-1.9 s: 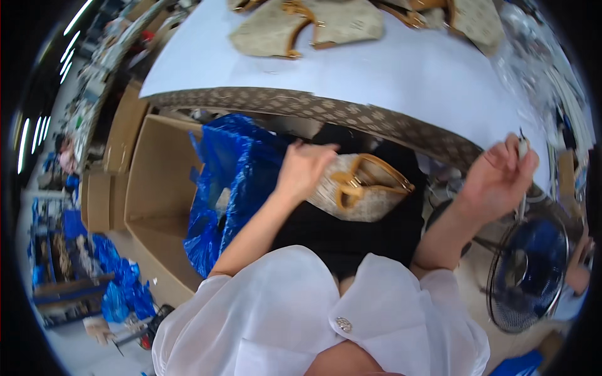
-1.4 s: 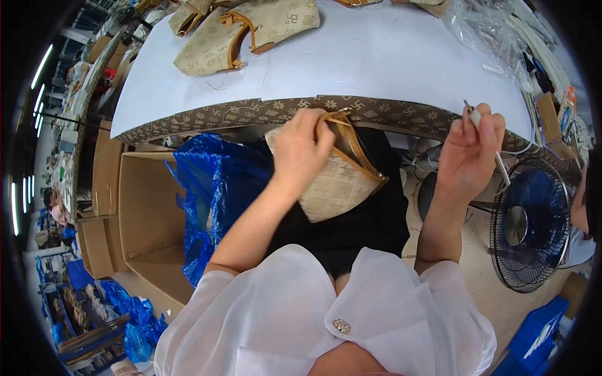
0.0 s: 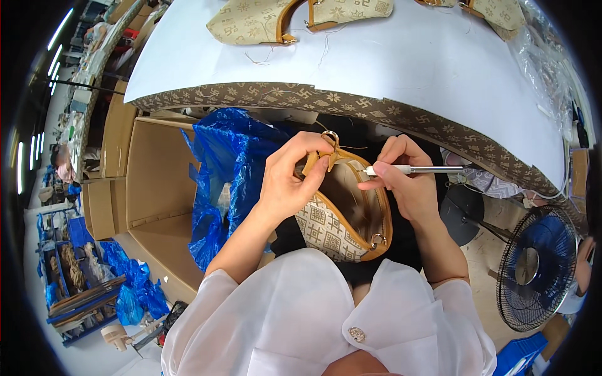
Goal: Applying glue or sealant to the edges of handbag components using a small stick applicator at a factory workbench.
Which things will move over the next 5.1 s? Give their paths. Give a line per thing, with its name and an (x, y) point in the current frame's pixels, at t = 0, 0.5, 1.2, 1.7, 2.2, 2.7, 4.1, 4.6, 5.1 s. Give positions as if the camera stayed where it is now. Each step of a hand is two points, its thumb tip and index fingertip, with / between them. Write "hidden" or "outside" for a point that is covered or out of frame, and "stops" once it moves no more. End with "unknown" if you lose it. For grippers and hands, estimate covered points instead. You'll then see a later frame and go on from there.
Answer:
white and silver corded pen tool: (409, 170) (406, 177) (448, 176) (387, 170) (382, 161) (385, 161) (429, 183) (393, 208) (389, 205)
left hand: (326, 160)/(325, 150) (325, 164)/(329, 156) (322, 148)/(323, 127) (327, 158)/(331, 151) (328, 155)/(319, 133) (331, 162)/(319, 137) (330, 154)/(335, 149) (325, 158)/(327, 157) (326, 155)/(327, 154)
right hand: (375, 166)/(385, 167) (369, 169)/(379, 169) (440, 173)/(412, 148) (355, 159)/(363, 147) (352, 155)/(357, 144) (348, 155)/(355, 144) (459, 174)/(388, 178) (366, 193)/(350, 187) (356, 208)/(347, 198)

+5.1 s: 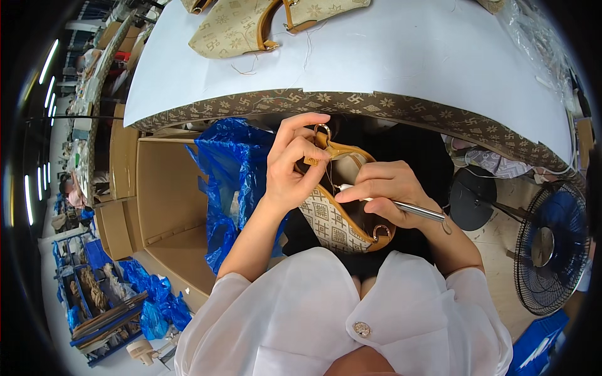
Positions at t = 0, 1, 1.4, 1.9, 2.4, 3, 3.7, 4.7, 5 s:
white and silver corded pen tool: (390, 202) (375, 155) (373, 151) (374, 150) (377, 150) (375, 147) (367, 143) (402, 152) (406, 147)
left hand: (324, 156)/(323, 156) (328, 163)/(326, 159) (315, 148)/(308, 134) (320, 149)/(310, 135) (330, 169)/(316, 144) (327, 159)/(315, 149) (330, 158)/(324, 150) (317, 156)/(318, 143) (326, 156)/(330, 150)
right hand: (357, 209)/(347, 198) (342, 152)/(349, 141) (337, 150)/(345, 138) (338, 155)/(348, 141) (342, 155)/(351, 139) (339, 153)/(348, 135) (345, 159)/(351, 139) (373, 128)/(369, 117) (424, 122)/(369, 133)

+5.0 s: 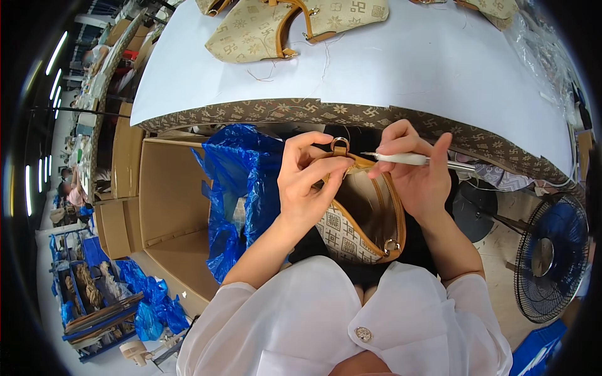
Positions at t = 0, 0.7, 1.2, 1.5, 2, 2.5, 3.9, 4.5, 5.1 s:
beige lattice-patterned handbag with tan trim: (359, 211) (359, 209) (357, 211) (357, 211) (358, 210) (352, 210) (333, 167) (330, 166) (328, 167)
white and silver corded pen tool: (421, 161) (412, 154) (404, 169) (403, 169) (403, 170) (415, 161) (386, 223) (382, 221) (378, 217)
left hand: (340, 166)/(345, 161) (336, 168)/(343, 162) (336, 174)/(342, 170) (338, 174)/(345, 170) (339, 174)/(346, 172) (329, 169)/(328, 160) (321, 223)/(313, 228) (312, 215)/(306, 211) (309, 219)/(320, 209)
right hand: (438, 138)/(387, 147) (381, 152)/(389, 154) (366, 166)/(374, 164) (365, 166)/(373, 165) (365, 167)/(373, 165) (396, 151)/(391, 150) (393, 246)/(350, 209) (350, 221)/(356, 225) (346, 212)/(351, 216)

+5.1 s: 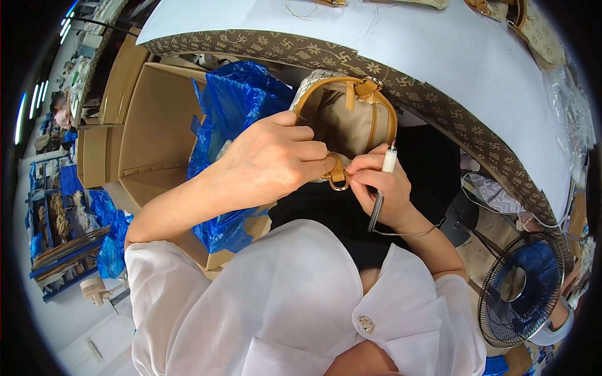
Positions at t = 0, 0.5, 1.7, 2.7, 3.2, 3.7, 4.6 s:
beige lattice-patterned handbag with tan trim: (346, 120) (346, 123) (348, 120) (346, 124) (346, 123) (347, 123) (417, 194)
white and silver corded pen tool: (383, 187) (398, 190) (391, 183) (409, 182) (405, 185) (403, 188) (527, 178)
left hand: (310, 169)/(327, 161) (322, 173)/(322, 172) (322, 170)/(334, 160) (334, 179)/(341, 174) (335, 180)/(340, 175) (334, 181)/(340, 176) (393, 173)/(401, 113)
right hand: (349, 173)/(358, 177) (356, 183)/(369, 177) (355, 170)/(363, 166) (368, 183)/(367, 176) (361, 185)/(370, 184) (360, 188)/(368, 186) (518, 181)/(522, 171)

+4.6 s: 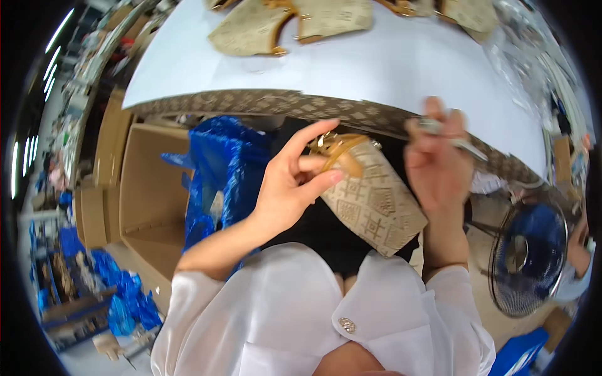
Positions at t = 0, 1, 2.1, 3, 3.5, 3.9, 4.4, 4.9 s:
beige lattice-patterned handbag with tan trim: (369, 193) (352, 200) (355, 200) (366, 204) (354, 202) stops
white and silver corded pen tool: (451, 139) (400, 181) (392, 196) (479, 187) (409, 177) (401, 194) (396, 195) (396, 199)
left hand: (342, 182)/(337, 132) (326, 166)/(330, 158) (339, 164)/(343, 159) (368, 167)/(370, 175) (329, 202)/(332, 173) (325, 194)/(328, 182) (333, 180)/(334, 182) unknown
right hand: (442, 145)/(445, 136) (360, 180)/(369, 175) (355, 186)/(362, 181) (484, 178)/(480, 171) (372, 174)/(382, 174) (359, 192)/(368, 192) (354, 194)/(362, 191) (355, 195)/(361, 189)

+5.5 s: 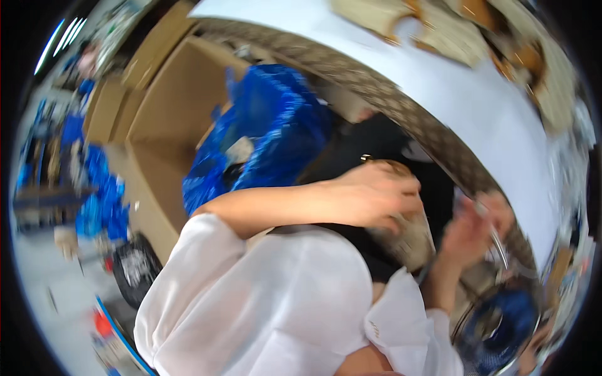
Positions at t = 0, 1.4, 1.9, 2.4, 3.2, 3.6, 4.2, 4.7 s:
white and silver corded pen tool: (491, 230) (518, 264) (418, 209) (423, 232) (422, 196) (416, 191) (446, 185) (433, 189)
beige floral-monogram handbag with tan trim: (372, 14) (333, 112) (385, 182) (383, 184) (380, 194) stops
left hand: (389, 225)/(417, 207) (347, 155)/(332, 147) (386, 166)/(397, 128) (348, 178)/(370, 181) (365, 161)/(382, 153) (381, 162)/(392, 146) (379, 166)/(387, 163) (379, 170)/(391, 166)
right hand: (491, 216)/(485, 214) (537, 255)/(528, 236) (393, 193)/(388, 198) (407, 214)/(402, 216) (398, 172)/(408, 172) (401, 164)/(407, 169) (456, 167)/(424, 155) (405, 170)/(411, 168)

